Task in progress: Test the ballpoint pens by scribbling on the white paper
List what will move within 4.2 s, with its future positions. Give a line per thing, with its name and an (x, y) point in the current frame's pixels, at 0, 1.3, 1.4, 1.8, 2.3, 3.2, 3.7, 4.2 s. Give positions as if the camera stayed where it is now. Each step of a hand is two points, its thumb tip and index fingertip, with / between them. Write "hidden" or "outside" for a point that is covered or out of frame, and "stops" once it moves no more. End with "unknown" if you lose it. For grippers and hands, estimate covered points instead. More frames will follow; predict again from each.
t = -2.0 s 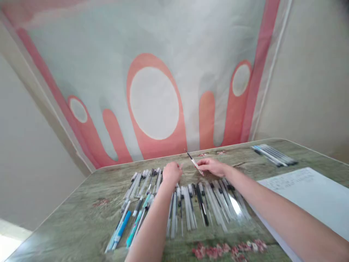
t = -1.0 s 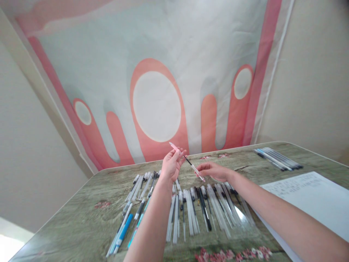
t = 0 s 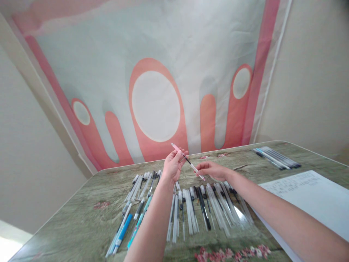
pink and white pen: (196, 170) (190, 157) stops
left hand: (182, 151)/(181, 150) (185, 153)/(184, 151) (184, 153)/(184, 151) (186, 154)/(186, 151) (186, 155)/(186, 153) stops
right hand: (198, 174)/(195, 173) (193, 162)/(192, 161) (193, 161)/(192, 162) (193, 161)/(194, 158) (196, 158)/(195, 163) (194, 159)/(194, 164) (193, 161)/(193, 160) (193, 162)/(193, 160)

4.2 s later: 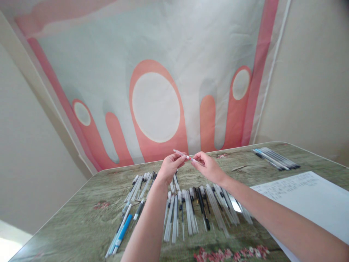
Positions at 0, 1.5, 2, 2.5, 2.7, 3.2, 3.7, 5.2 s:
pink and white pen: (189, 157) (192, 162) (187, 155) (192, 152) (193, 151) (202, 148) (243, 158) (306, 177)
pink pen grip section: (179, 153) (183, 155) (177, 153) (182, 153) (183, 152) (192, 152) (227, 165) hidden
left hand: (186, 157)/(187, 155) (179, 152)/(183, 152) (171, 150)/(174, 149) (176, 151)/(179, 151) (177, 152)/(181, 151) (185, 152)/(189, 156) (252, 191)/(258, 203) (299, 253)/(278, 227)
right hand: (192, 163)/(193, 161) (193, 163)/(193, 168) (200, 155)/(191, 153) (204, 152)/(197, 149) (205, 148)/(198, 147) (201, 151)/(196, 146) (236, 163)/(231, 162) (287, 181)/(287, 182)

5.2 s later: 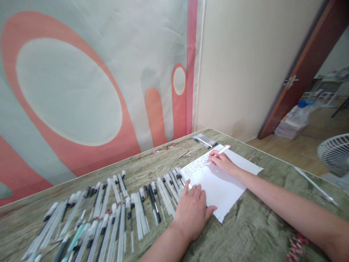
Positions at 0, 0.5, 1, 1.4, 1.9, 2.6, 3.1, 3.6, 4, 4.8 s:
pink and white pen: (219, 153) (219, 154) (219, 154) (219, 153) (218, 159) (201, 195) (200, 196) (199, 153) (196, 145) (194, 142)
left hand: (217, 209)/(207, 195) (216, 208)/(207, 196) (216, 209)/(207, 195) (216, 209)/(207, 195) (216, 209)/(207, 195) (225, 223)/(215, 200) (220, 215)/(212, 202) (215, 209)/(210, 195) (213, 209)/(206, 205) (212, 208)/(206, 204)
right hand: (211, 158)/(211, 160) (211, 159)/(211, 161) (211, 159)/(211, 161) (212, 159)/(212, 161) (209, 159)/(205, 158) (198, 185)/(193, 181) (198, 184)/(190, 178) (200, 153)/(192, 147) (200, 148)/(191, 144) (198, 146)/(197, 146)

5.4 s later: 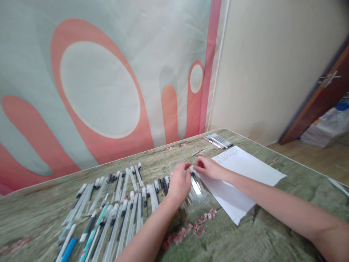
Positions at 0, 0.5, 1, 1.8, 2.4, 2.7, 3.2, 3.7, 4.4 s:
translucent pen barrel: hidden (197, 178) (195, 171) (179, 169) (177, 168) (175, 166) (168, 164) (166, 164) (173, 166)
thin ink refill: hidden hidden hidden hidden hidden hidden (194, 175) (190, 168) (190, 168)
left hand: (189, 171)/(192, 166) (185, 171)/(187, 167) (191, 167)/(192, 168) (172, 163)/(173, 164) (172, 162)/(172, 163) (172, 162)/(171, 162) (166, 163)/(162, 162) (162, 165)/(158, 164) (172, 164)/(169, 163)
right hand: (195, 168)/(198, 167) (199, 173)/(197, 169) (195, 171)/(196, 167) (194, 180)/(198, 176) (198, 179)/(202, 180) (198, 178)/(201, 180) (200, 179)/(201, 180) (199, 172)/(199, 175) (197, 169)/(197, 171)

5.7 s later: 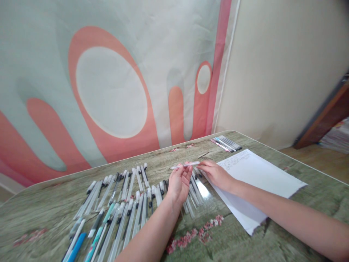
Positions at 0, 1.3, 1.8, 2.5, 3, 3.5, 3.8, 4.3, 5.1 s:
right hand: (204, 171)/(196, 170) (204, 173)/(199, 174) (202, 174)/(202, 175) (201, 175)/(201, 174) (205, 167)/(200, 164) (205, 169)/(202, 166) stops

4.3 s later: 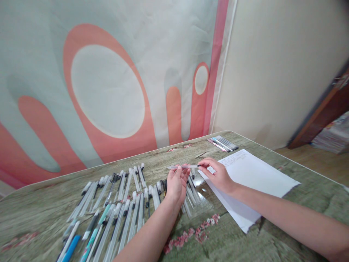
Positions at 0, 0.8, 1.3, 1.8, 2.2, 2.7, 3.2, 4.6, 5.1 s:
right hand: (202, 168)/(200, 166) (203, 168)/(200, 168) (203, 166)/(204, 174) (201, 169)/(201, 170) (202, 166)/(203, 177) stops

